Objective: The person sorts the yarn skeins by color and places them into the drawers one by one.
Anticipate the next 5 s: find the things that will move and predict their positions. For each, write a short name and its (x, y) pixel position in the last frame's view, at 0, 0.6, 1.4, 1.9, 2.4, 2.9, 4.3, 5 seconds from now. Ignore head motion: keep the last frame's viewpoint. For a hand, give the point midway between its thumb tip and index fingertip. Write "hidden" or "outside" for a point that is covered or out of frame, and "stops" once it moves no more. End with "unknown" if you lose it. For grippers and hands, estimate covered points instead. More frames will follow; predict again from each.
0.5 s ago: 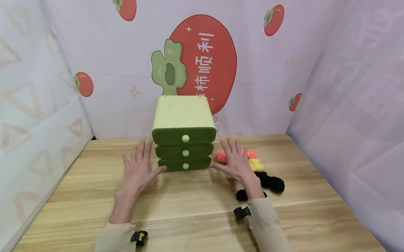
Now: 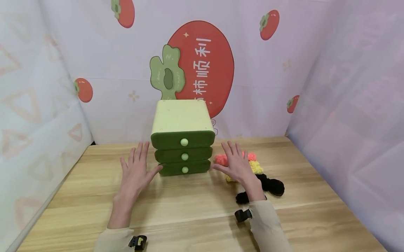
green top drawer with round knob: (183, 140) (183, 140) (183, 140) (183, 140) (183, 140) (183, 140) (184, 148) (184, 150)
left hand: (153, 154) (151, 150) (153, 147) (156, 142) (158, 142) stops
right hand: (217, 155) (218, 151) (216, 142) (203, 138) (184, 144) (183, 144) (184, 153) (183, 155)

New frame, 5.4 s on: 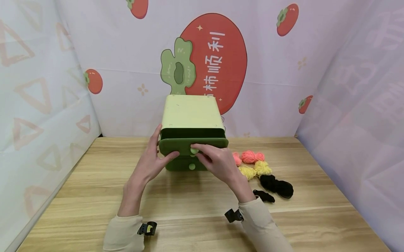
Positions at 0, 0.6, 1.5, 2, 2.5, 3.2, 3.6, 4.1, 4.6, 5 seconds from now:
pink yarn skein: (235, 159) (235, 159) (235, 159) (235, 159) (235, 159) (235, 159) (230, 159) (232, 158) (235, 151) (236, 147)
right hand: (192, 153) (203, 151) (231, 138) (230, 139) (230, 145) (232, 158) (233, 160) (236, 159) (239, 152) (242, 149)

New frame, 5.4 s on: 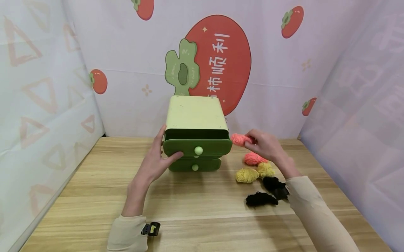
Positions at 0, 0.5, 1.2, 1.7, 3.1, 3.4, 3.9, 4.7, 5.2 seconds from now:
pink yarn skein: (241, 140) (241, 128) (221, 120) (199, 126) (183, 138) stops
right hand: (246, 143) (248, 133) (227, 123) (206, 128) (195, 132) (204, 131) (221, 129) (242, 133) (244, 144)

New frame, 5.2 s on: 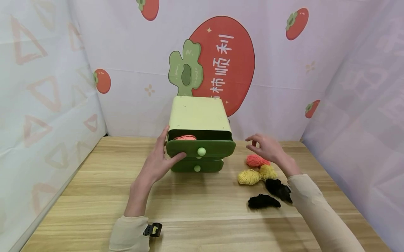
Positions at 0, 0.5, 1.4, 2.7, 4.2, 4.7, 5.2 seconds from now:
pink yarn skein: (258, 161) (258, 161) (254, 161) (254, 149) (238, 129) (218, 129) (207, 133)
right hand: (247, 145) (250, 153) (252, 161) (253, 148) (238, 128) (221, 128) (208, 134)

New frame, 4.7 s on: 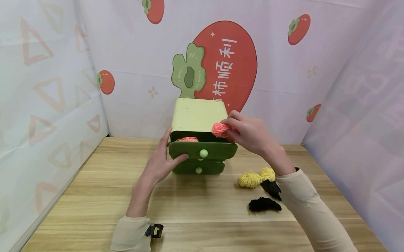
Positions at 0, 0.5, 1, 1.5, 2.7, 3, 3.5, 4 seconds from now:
green top drawer with round knob: (203, 150) (203, 150) (203, 150) (203, 150) (202, 149) (202, 147) (202, 140) (202, 139)
pink yarn skein: (222, 130) (211, 134) (211, 139) (211, 139) (211, 139) (211, 139) hidden hidden
right hand: (223, 130) (210, 136) (209, 138) (210, 144) (200, 156) (200, 153) (200, 148) (199, 145)

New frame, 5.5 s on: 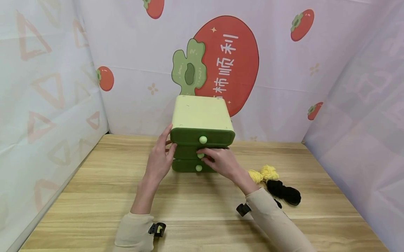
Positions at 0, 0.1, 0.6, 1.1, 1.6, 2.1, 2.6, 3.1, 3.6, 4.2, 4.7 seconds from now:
green middle drawer with round knob: (201, 153) (201, 153) (200, 154) (200, 160) (201, 166) (201, 171) stops
right hand: (200, 158) (199, 158) (200, 158) (201, 162) (201, 170) (202, 175) (202, 177) (212, 173) (236, 164) (244, 166) (247, 171)

